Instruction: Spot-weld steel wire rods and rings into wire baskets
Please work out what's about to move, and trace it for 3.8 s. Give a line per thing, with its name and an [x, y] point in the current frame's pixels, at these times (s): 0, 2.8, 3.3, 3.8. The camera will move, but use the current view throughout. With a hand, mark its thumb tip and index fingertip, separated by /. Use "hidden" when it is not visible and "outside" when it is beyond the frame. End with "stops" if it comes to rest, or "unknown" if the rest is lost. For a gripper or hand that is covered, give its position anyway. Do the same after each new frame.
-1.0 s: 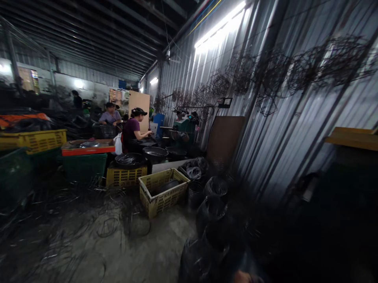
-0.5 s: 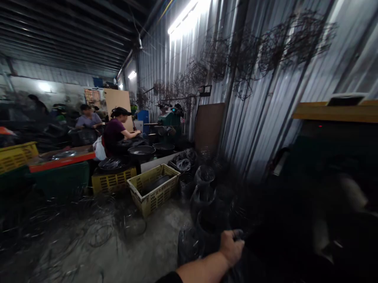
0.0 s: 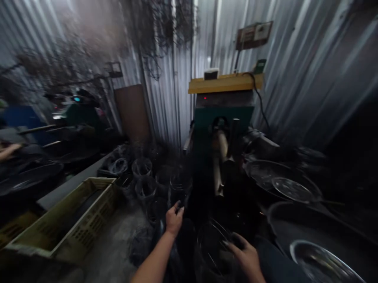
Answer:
round steel wire basket: [214, 248] hidden hidden [218, 273]
left hand: [182, 209]/[180, 202] [186, 258]/[184, 237] [187, 258]/[185, 238] [185, 252]/[184, 235]

